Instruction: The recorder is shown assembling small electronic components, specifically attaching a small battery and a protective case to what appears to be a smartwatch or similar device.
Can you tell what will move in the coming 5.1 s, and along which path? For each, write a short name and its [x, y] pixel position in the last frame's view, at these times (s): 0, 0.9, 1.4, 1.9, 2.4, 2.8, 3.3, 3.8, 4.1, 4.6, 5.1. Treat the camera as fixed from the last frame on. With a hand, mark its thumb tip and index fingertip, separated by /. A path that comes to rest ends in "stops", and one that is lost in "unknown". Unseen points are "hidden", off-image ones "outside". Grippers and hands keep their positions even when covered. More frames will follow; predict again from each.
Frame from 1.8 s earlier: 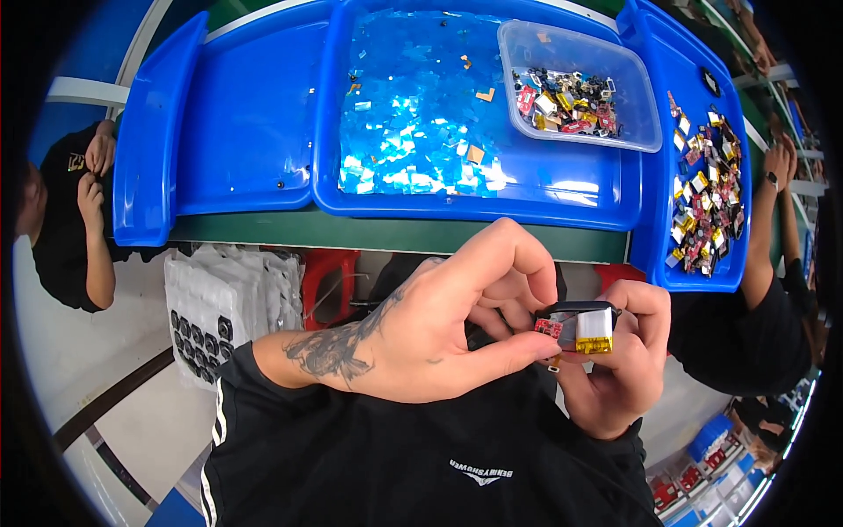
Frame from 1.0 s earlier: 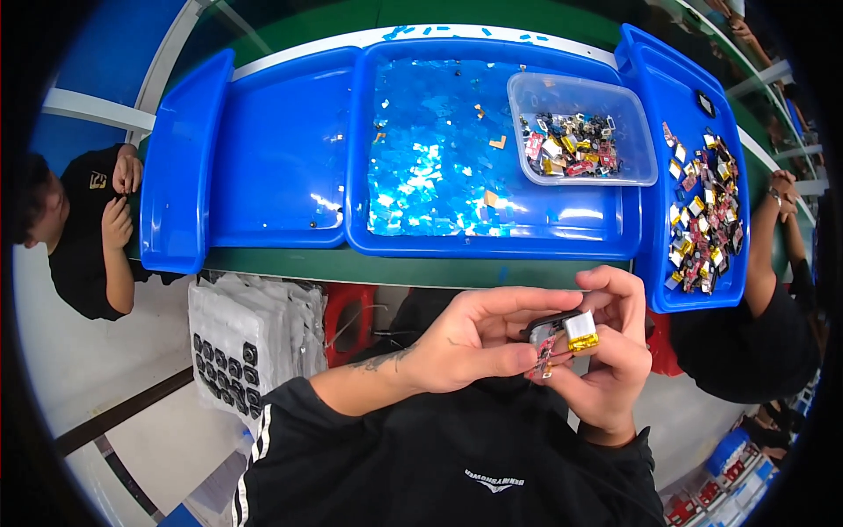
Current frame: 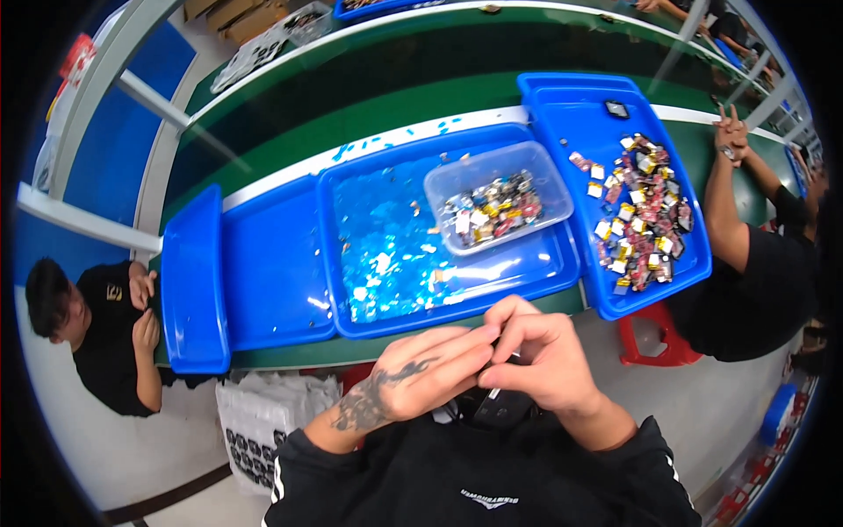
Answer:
black smartwatch case: [472, 364] [460, 358] [424, 316] [397, 282] [358, 308] [365, 294] [434, 207] [435, 223] [459, 239] [466, 258] [472, 280]
red circuit board with battery: [496, 360] [486, 351] [486, 344] hidden hidden hidden hidden hidden hidden hidden hidden
red circuit board with battery: [587, 166] [587, 166] [587, 166] [587, 166] [587, 166] [587, 166] [587, 166] [580, 140] [569, 251] [500, 277] hidden
small tan flex strip: hidden hidden hidden hidden hidden hidden [431, 198] [432, 215] [453, 231] [461, 250] [469, 272]
left hand: [482, 373]/[484, 345] [480, 383]/[457, 335] [443, 359]/[459, 331] [416, 303]/[387, 259] [351, 304]/[351, 278] [360, 278]/[366, 267] [427, 206]/[440, 191] [422, 232]/[444, 209] [443, 259]/[452, 225] [450, 275]/[457, 239] [460, 302]/[464, 263]
right hand: [480, 383]/[490, 365] [478, 357]/[497, 334] [481, 349]/[495, 331] unknown

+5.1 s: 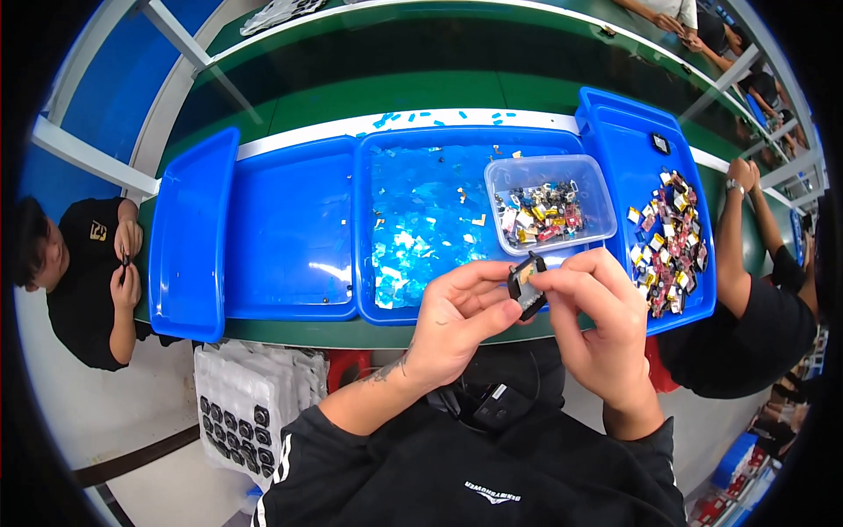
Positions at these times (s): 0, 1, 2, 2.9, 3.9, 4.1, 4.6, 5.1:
black smartwatch case: [528, 286] [511, 316] [517, 326] [516, 328] [495, 322] [499, 333] [502, 343] [506, 354]
small tan flex strip: [524, 277] hidden [512, 321] hidden [490, 315] hidden hidden hidden
left hand: [513, 307]/[517, 266] [506, 349]/[503, 300] [503, 362]/[517, 296] [504, 362]/[520, 300] [478, 341]/[492, 291] [494, 366]/[500, 306] [499, 377]/[506, 318] [497, 389]/[510, 327]
right hand: [555, 294]/[543, 279] [534, 319]/[536, 305] [544, 328]/[550, 319] [537, 325]/[541, 317] [529, 338]/[527, 319] [511, 347]/[509, 331] [515, 349]/[517, 336] [520, 353]/[523, 341]

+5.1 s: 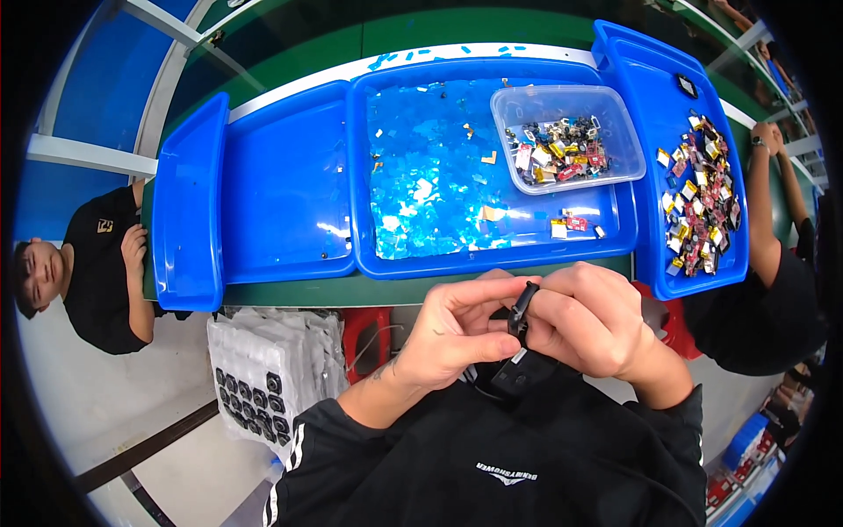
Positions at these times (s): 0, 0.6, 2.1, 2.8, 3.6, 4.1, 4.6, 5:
black smartwatch case: [522, 312] [525, 294] [524, 280] [519, 290] [529, 300] [539, 311] [522, 291] [526, 288]
small tan flex strip: hidden [522, 292] [597, 268] hidden hidden [542, 274] hidden hidden
left hand: [511, 353]/[527, 281] [512, 335]/[528, 263] [498, 289]/[533, 251] [505, 321]/[526, 258] [516, 334]/[533, 271] [517, 326]/[550, 282] [501, 306]/[529, 260] [515, 322]/[527, 257]
right hand: [538, 312]/[541, 297] [543, 307]/[554, 286] [611, 266]/[617, 261] [540, 309]/[534, 285] [547, 294]/[552, 287] [558, 303]/[568, 296] [560, 302]/[575, 283] [540, 298]/[543, 283]

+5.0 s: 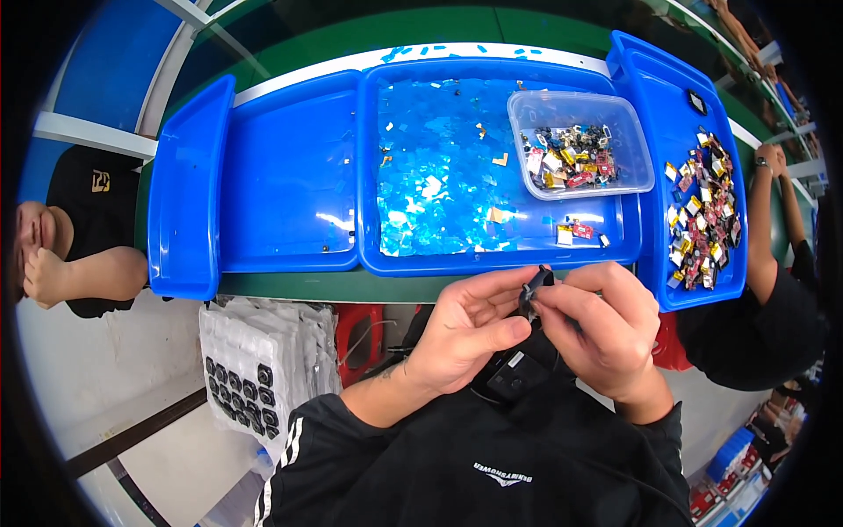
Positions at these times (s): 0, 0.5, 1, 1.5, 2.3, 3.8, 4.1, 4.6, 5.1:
black smartwatch case: [533, 292] [536, 306] [538, 290] [537, 292] [521, 290] [557, 265] [557, 277] [518, 301] [513, 260]
left hand: [521, 327]/[535, 262] [524, 327]/[542, 267] [517, 306]/[539, 257] [520, 313]/[542, 261] [506, 317]/[520, 258] [566, 299]/[572, 223] [554, 285]/[564, 243] [514, 324]/[515, 273] [481, 249]/[521, 241]
right hand: [546, 304]/[553, 289] [554, 294]/[561, 288] [566, 294]/[576, 289] [554, 297]/[563, 294] [521, 353]/[522, 300] [580, 239]/[564, 263] [578, 235]/[565, 270] [543, 279]/[524, 297] [606, 240]/[615, 221]

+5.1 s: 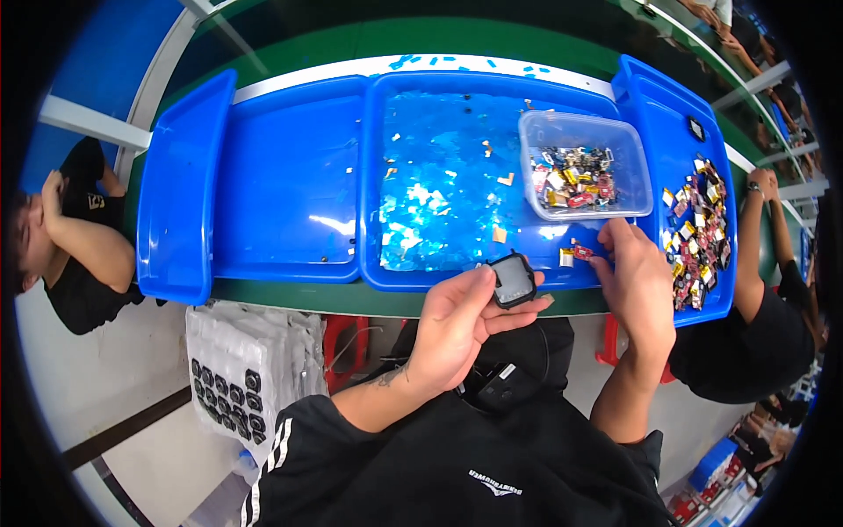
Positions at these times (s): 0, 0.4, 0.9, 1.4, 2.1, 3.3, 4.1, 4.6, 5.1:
black smartwatch case: [511, 279] [498, 276] [501, 276] [504, 279] [517, 279] [527, 303] [505, 257] [504, 275] [504, 272]
red circuit board with battery: [577, 254] [574, 239] [558, 292] [587, 278] hidden hidden [533, 303] stops
left hand: [480, 267]/[519, 260] [470, 272]/[508, 257] [473, 271]/[504, 250] [477, 275]/[507, 256] [503, 302]/[508, 265] [500, 323]/[505, 279] [488, 299]/[506, 258] [503, 321]/[520, 281] [503, 321]/[515, 278]
right hand: [598, 259]/[608, 242] [601, 260]/[605, 245] [585, 314]/[574, 296] [576, 313]/[579, 297] [532, 299]/[537, 292] [513, 314]/[565, 298] [524, 303]/[539, 294] [562, 296]/[547, 280] [542, 311]/[539, 275]

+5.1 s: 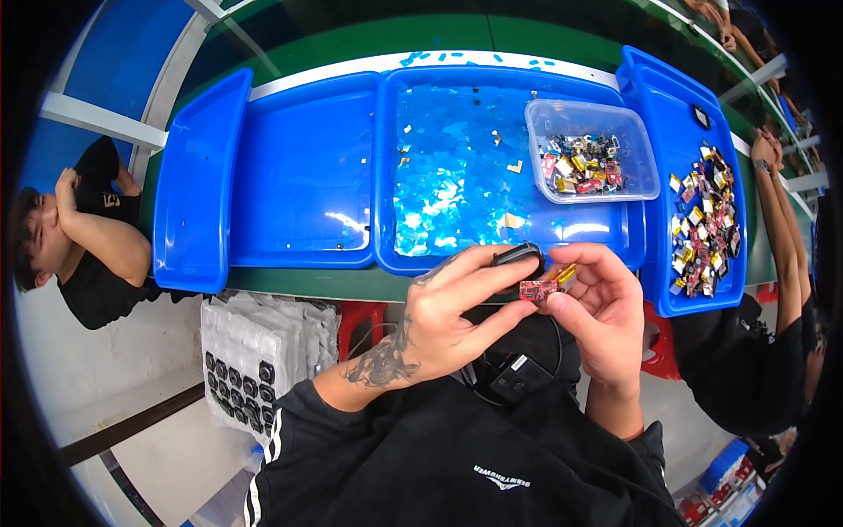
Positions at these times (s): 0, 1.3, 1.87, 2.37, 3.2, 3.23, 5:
black smartwatch case: [518, 256] [529, 299] [525, 310] [521, 323] [478, 275] [478, 274] [549, 313]
red circuit board with battery: [547, 285] [569, 327] [563, 342] [557, 346] [581, 340] [578, 334] hidden
left hand: [517, 305]/[529, 261] [533, 330]/[535, 264] [530, 334]/[533, 272] [526, 337]/[536, 285] [504, 299]/[493, 230] [499, 299]/[491, 227] [571, 324]/[573, 317]
right hand: [556, 293]/[552, 258] [536, 340]/[557, 300] [529, 341]/[542, 323] [524, 351]/[537, 331] [585, 317]/[590, 321] [582, 317]/[586, 319] [638, 289]/[633, 290]

